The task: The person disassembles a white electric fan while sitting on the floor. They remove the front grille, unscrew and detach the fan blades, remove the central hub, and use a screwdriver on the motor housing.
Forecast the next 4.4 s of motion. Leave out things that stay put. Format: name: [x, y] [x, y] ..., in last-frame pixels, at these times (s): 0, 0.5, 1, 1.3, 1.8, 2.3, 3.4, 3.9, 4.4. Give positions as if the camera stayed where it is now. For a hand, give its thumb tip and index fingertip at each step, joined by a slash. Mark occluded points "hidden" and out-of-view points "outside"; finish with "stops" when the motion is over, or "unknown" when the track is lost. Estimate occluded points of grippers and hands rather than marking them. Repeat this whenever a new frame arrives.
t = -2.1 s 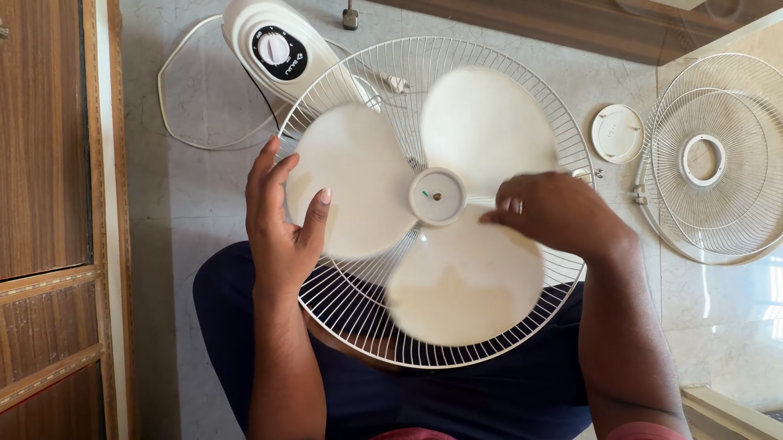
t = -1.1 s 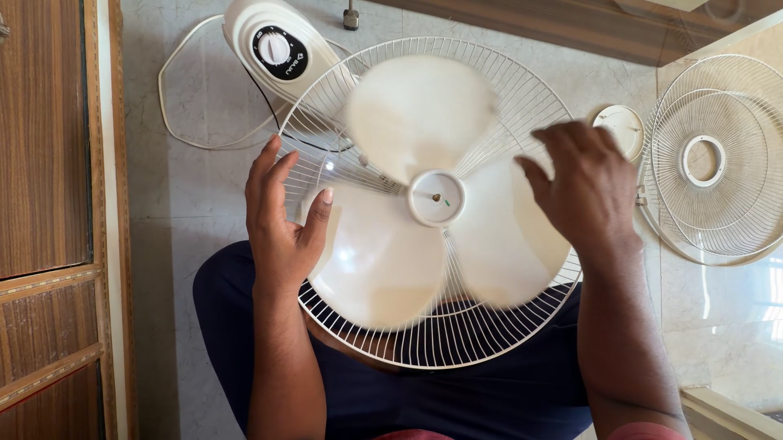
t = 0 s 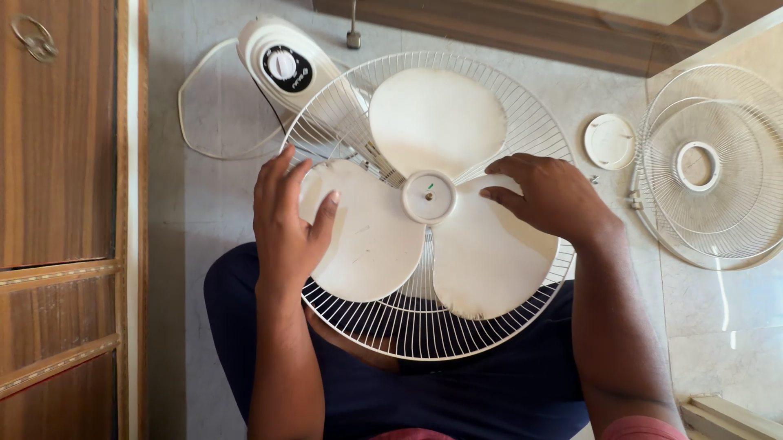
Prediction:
white three-blade fan propeller: [428, 197] [405, 195] [412, 183] [411, 184] [415, 181] [416, 180] [410, 175] stops
left hand: [338, 193]/[308, 161] [404, 230]/[423, 164] [395, 209]/[421, 148] [394, 210]/[419, 150] [403, 210]/[427, 152] [409, 211]/[416, 176] [392, 201]/[405, 176] [395, 194]/[403, 177] [398, 198]/[407, 174]
right hand: [487, 194]/[494, 171] [497, 193]/[505, 174] [509, 190]/[515, 180] [508, 188]/[513, 181] [508, 186]/[515, 180] [503, 186]/[513, 184] [449, 175]/[469, 172] stops

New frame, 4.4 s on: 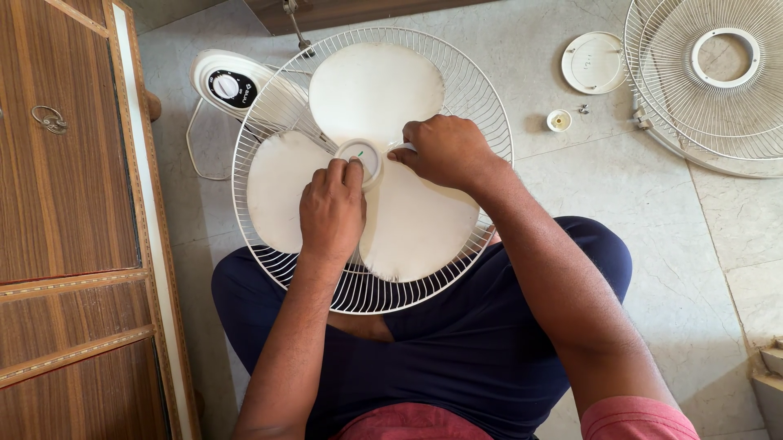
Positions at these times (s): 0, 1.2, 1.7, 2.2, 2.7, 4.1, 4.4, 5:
left hand: [354, 186]/[352, 163] [355, 189]/[354, 164] [361, 209]/[337, 168] [264, 214]/[235, 203] [262, 217]/[261, 201] [266, 221]/[263, 203] [264, 218]/[260, 201] [355, 212]/[346, 170]
right hand: [392, 157]/[420, 151] [395, 158]/[418, 151] [395, 162]/[410, 153] stops

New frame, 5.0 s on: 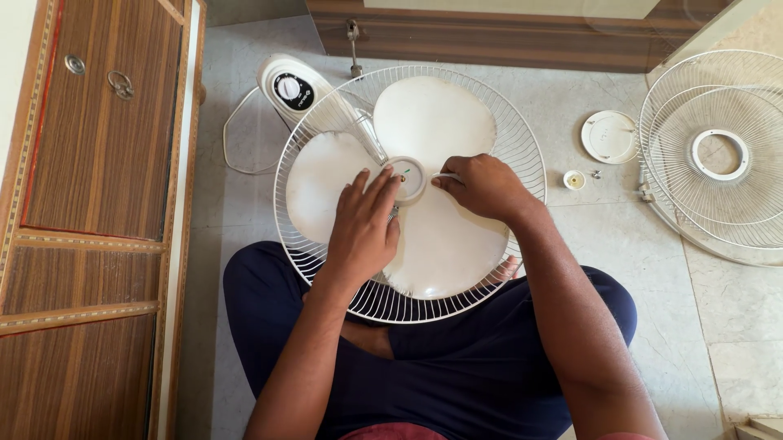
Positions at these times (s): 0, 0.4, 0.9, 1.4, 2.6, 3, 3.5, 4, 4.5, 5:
left hand: [394, 220]/[394, 179] [395, 207]/[399, 174] [399, 209]/[398, 177] [417, 219]/[398, 185] [402, 205]/[402, 189] stops
right hand: [435, 180]/[450, 181] [435, 182]/[450, 180] [467, 177]/[479, 160] [489, 141]/[499, 133] [495, 155]/[520, 170] [495, 131]/[514, 138] [485, 147]/[504, 152] [475, 190]/[504, 186] [492, 139]/[516, 137] [475, 185]/[501, 158]

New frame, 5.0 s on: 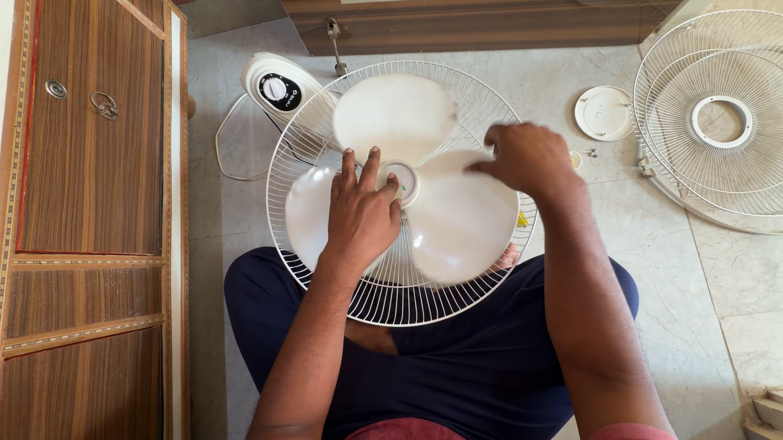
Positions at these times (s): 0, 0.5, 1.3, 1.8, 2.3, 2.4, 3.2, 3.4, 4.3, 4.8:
left hand: [395, 203]/[392, 185] [395, 203]/[393, 185] [393, 204]/[393, 183] [393, 204]/[391, 184] [394, 205]/[392, 186] [393, 205]/[392, 185] [393, 206]/[389, 183] [390, 206]/[389, 178] [419, 213]/[391, 177] [417, 209]/[393, 176]
right hand: [467, 175]/[492, 146] [453, 205]/[482, 181] [464, 220]/[484, 190] [454, 168]/[479, 156] [459, 229]/[477, 201] [466, 216]/[473, 198] [450, 170]/[482, 150] [441, 194]/[473, 171] [446, 161]/[471, 140] [456, 147]/[476, 115]

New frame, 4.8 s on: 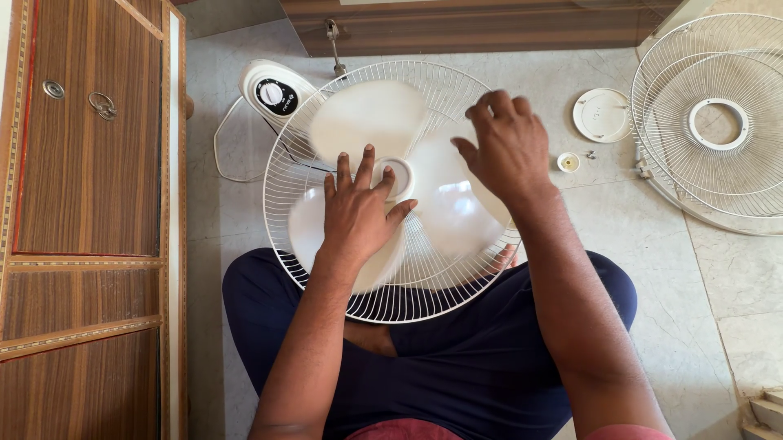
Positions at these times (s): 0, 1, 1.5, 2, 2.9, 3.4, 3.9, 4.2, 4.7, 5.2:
left hand: [414, 207]/[391, 174] [417, 211]/[394, 181] [417, 211]/[394, 179] [416, 210]/[393, 180] [415, 211]/[391, 173] [379, 224]/[355, 188] [346, 230]/[348, 206] [348, 232]/[350, 212] [343, 232]/[346, 218] [346, 229]/[347, 224]
right hand: [453, 145]/[474, 113] [440, 173]/[464, 153] [450, 173]/[470, 142] [440, 216]/[466, 189] [442, 186]/[465, 176] [444, 190]/[465, 179] [442, 188]/[463, 175] [443, 179]/[462, 172] [441, 187]/[461, 181] [441, 185]/[457, 179]

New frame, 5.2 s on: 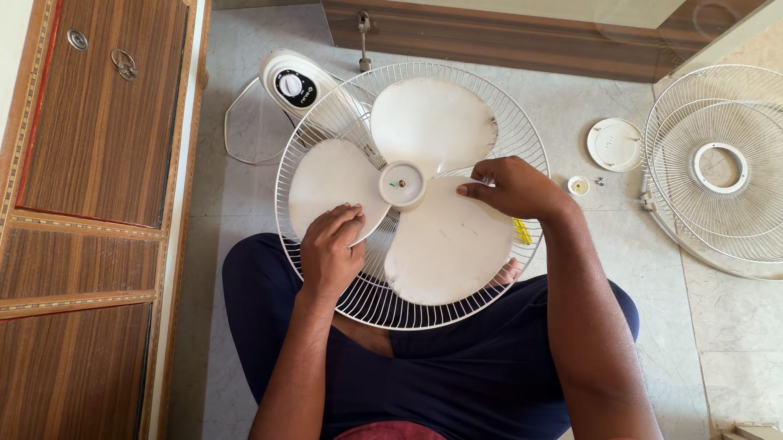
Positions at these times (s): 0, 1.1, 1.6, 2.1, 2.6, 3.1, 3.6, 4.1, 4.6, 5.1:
white three-blade fan propeller: [401, 183] [410, 175] [410, 178] [408, 178] [409, 176] [409, 177] [409, 172] stops
left hand: [360, 223]/[362, 219] [385, 239]/[370, 216] [362, 224]/[368, 201] [362, 224]/[367, 203] [365, 223]/[363, 200] [360, 222]/[365, 198] [362, 217]/[365, 196] [363, 216]/[365, 201] [376, 227]/[369, 217] [381, 239]/[371, 221]
right hand: [460, 191]/[475, 187] [462, 181]/[474, 171] [461, 187]/[471, 186] [460, 187]/[472, 190] [456, 189]/[467, 191] [450, 195]/[459, 196] [454, 187]/[459, 189] [468, 177]/[463, 166] [486, 167]/[487, 152] [498, 161]/[498, 148]

